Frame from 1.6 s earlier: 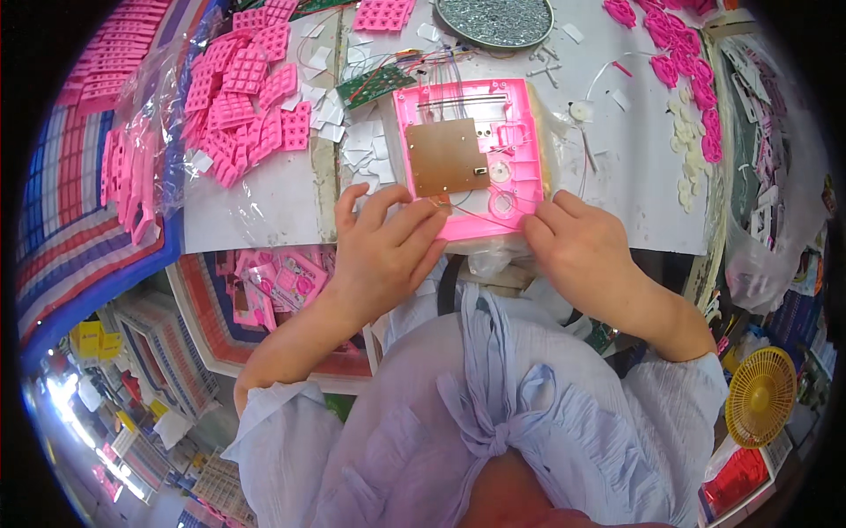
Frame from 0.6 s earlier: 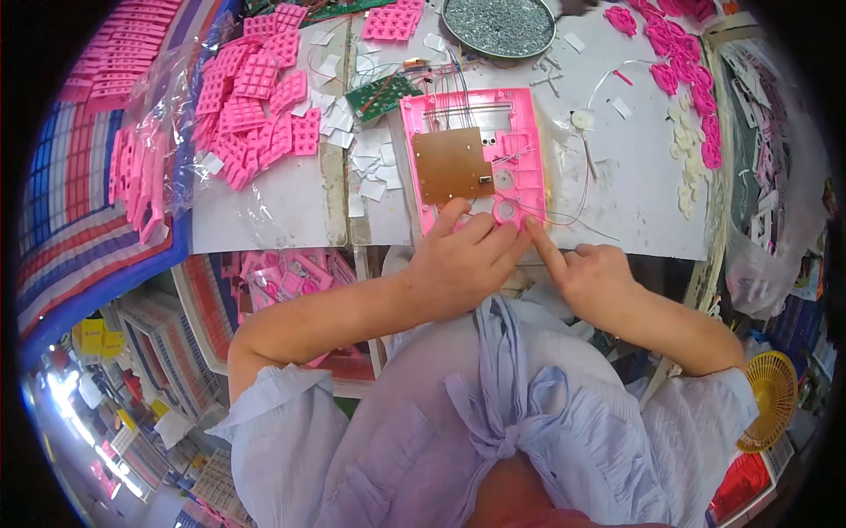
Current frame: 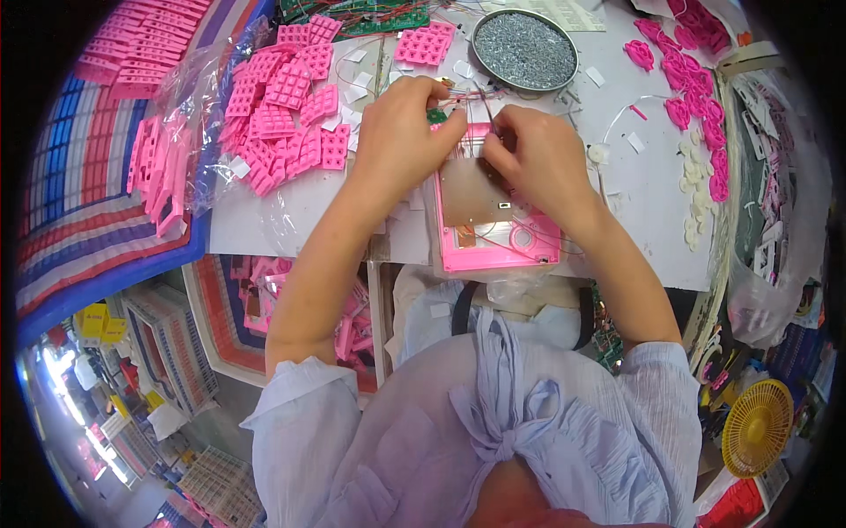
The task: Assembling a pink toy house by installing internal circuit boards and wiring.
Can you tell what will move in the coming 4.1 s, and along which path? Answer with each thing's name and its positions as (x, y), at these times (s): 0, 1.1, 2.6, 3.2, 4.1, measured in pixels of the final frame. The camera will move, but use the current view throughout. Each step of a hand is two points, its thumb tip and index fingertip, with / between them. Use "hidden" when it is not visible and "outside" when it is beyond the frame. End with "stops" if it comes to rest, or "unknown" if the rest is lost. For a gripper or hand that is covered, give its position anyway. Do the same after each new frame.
left hand: (461, 120)/(449, 104) (478, 143)/(470, 136) (508, 172)/(505, 162) (496, 153)/(485, 144) (506, 152)/(496, 144)
right hand: (491, 141)/(501, 138) (519, 151)/(520, 144) (524, 205)/(534, 200) (524, 169)/(525, 160) (536, 193)/(522, 182)

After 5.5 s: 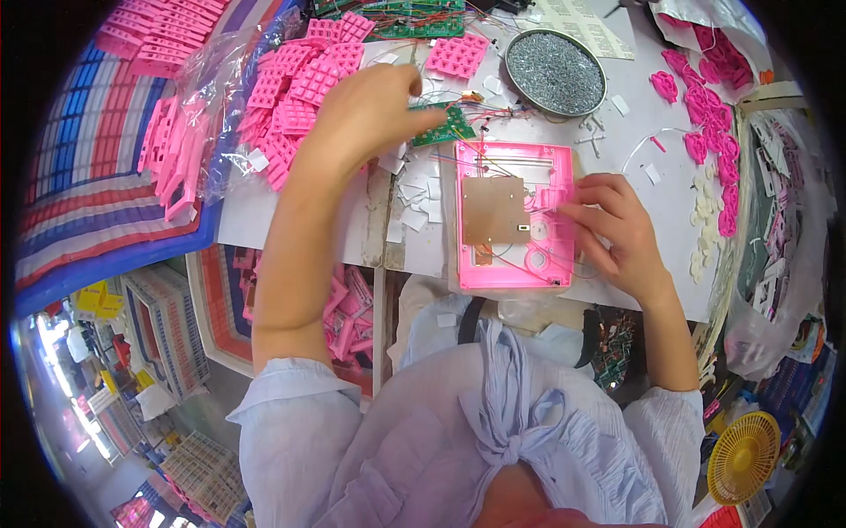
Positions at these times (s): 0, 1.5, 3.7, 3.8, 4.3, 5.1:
black plastic mechanism with wires: hidden hidden (513, 203) (514, 206) (507, 192) (496, 212)
left hand: (424, 106)/(406, 89) (496, 180)/(500, 175) (474, 182)/(478, 177) (479, 190)/(485, 184) (476, 177)/(480, 169) (486, 191)/(483, 182)
right hand: (576, 227)/(565, 206) (550, 176)/(534, 147) (535, 231)/(530, 182) (541, 225)/(529, 179) (534, 213)/(523, 167) (522, 228)/(516, 204)

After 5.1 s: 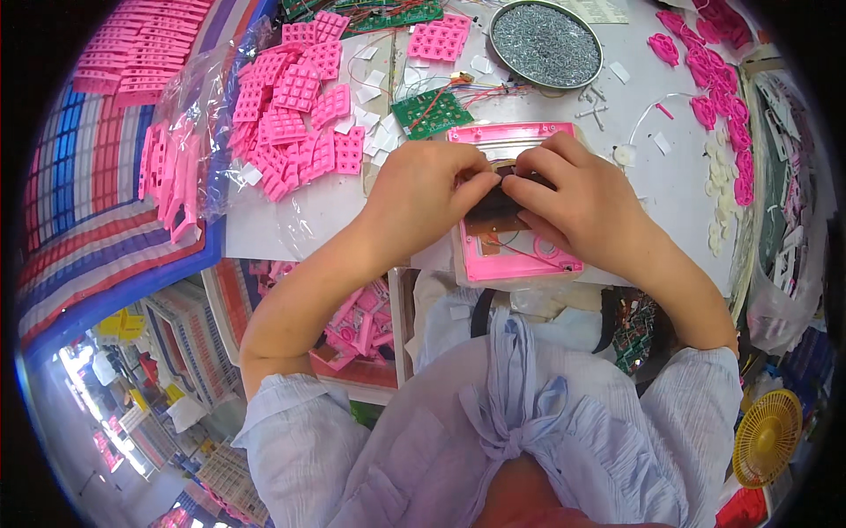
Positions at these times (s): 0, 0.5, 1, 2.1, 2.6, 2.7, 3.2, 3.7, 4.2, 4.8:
black plastic mechanism with wires: (502, 198) (499, 202) (504, 192) (533, 190) (521, 190) (521, 190) (518, 194) (528, 187) (524, 140) (506, 140)
gray electric screwdriver: hidden hidden hidden (748, 192) (714, 170) (707, 179) (684, 201) hidden hidden hidden
left hand: (486, 179)/(483, 170) (496, 177)/(486, 168) (551, 52)/(541, 45) (517, 197)/(514, 189) (493, 219)/(482, 180) (493, 220)/(483, 176) (498, 220)/(490, 176) (497, 221)/(486, 179) (491, 205)/(479, 145) (497, 207)/(484, 147)

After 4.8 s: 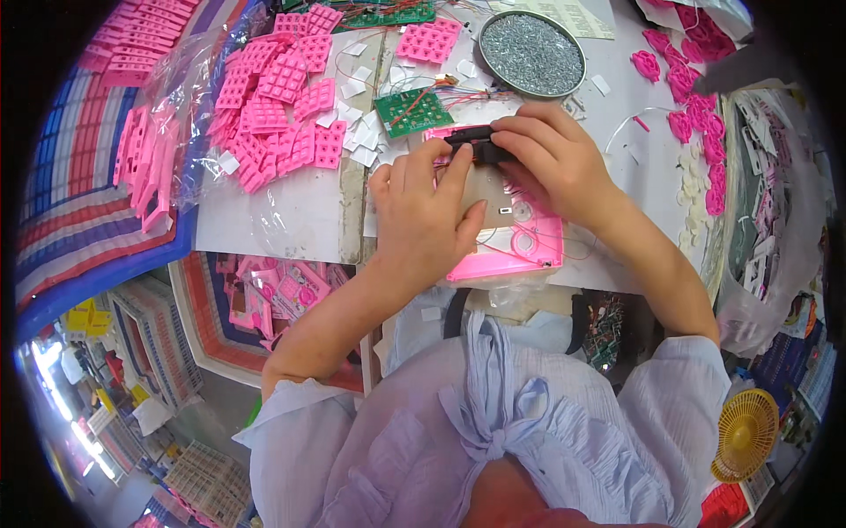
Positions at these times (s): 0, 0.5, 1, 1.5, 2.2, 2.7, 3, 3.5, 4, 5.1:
black plastic mechanism with wires: (484, 144) (480, 144) (476, 146) (484, 140) (478, 135) (477, 133) (487, 143) (484, 149) (484, 149) (503, 151)
gray electric screwdriver: (743, 66) (743, 66) (743, 66) (743, 66) (743, 66) (755, 62) (761, 60) hidden (718, 53) (660, 86)
left hand: (472, 207)/(464, 147) (468, 211)/(460, 147) (471, 211)/(446, 135) (466, 205)/(455, 137) (468, 205)/(449, 134) (463, 199)/(460, 137) (461, 200)/(473, 143) (524, 65)/(517, 58) (536, 57)/(512, 55) (499, 174)/(500, 143)
right hand: (510, 163)/(501, 136) (513, 160)/(497, 134) (493, 159)/(486, 135) (501, 159)/(501, 131) (507, 147)/(490, 121) (507, 149)/(500, 121) (520, 168)/(517, 136) unknown

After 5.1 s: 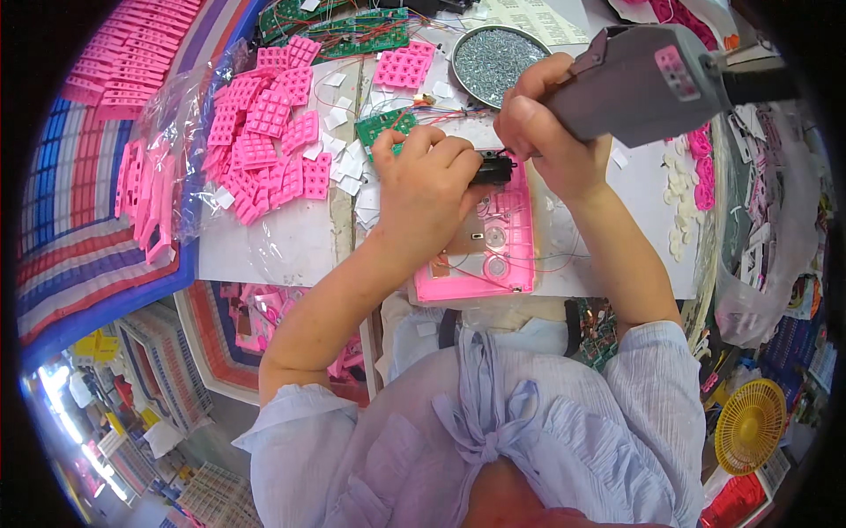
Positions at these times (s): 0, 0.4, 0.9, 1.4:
pink toy house panel with brown circuit board: (473, 227) (473, 229) (298, 352) hidden
black plastic mechanism with wires: (484, 169) (478, 172) (278, 333) hidden
gray electric screwdriver: (628, 90) (550, 39) hidden hidden
small dark pink plastic ornament: (621, 65) (621, 65) (599, 73) hidden
left hand: (481, 192)/(479, 162) (475, 194)/(477, 163) (275, 342)/(257, 306) (483, 304)/(488, 251)
right hand: (508, 105)/(518, 97) (521, 62)/(493, 57) (617, 76)/(614, 70) (500, 227)/(491, 217)

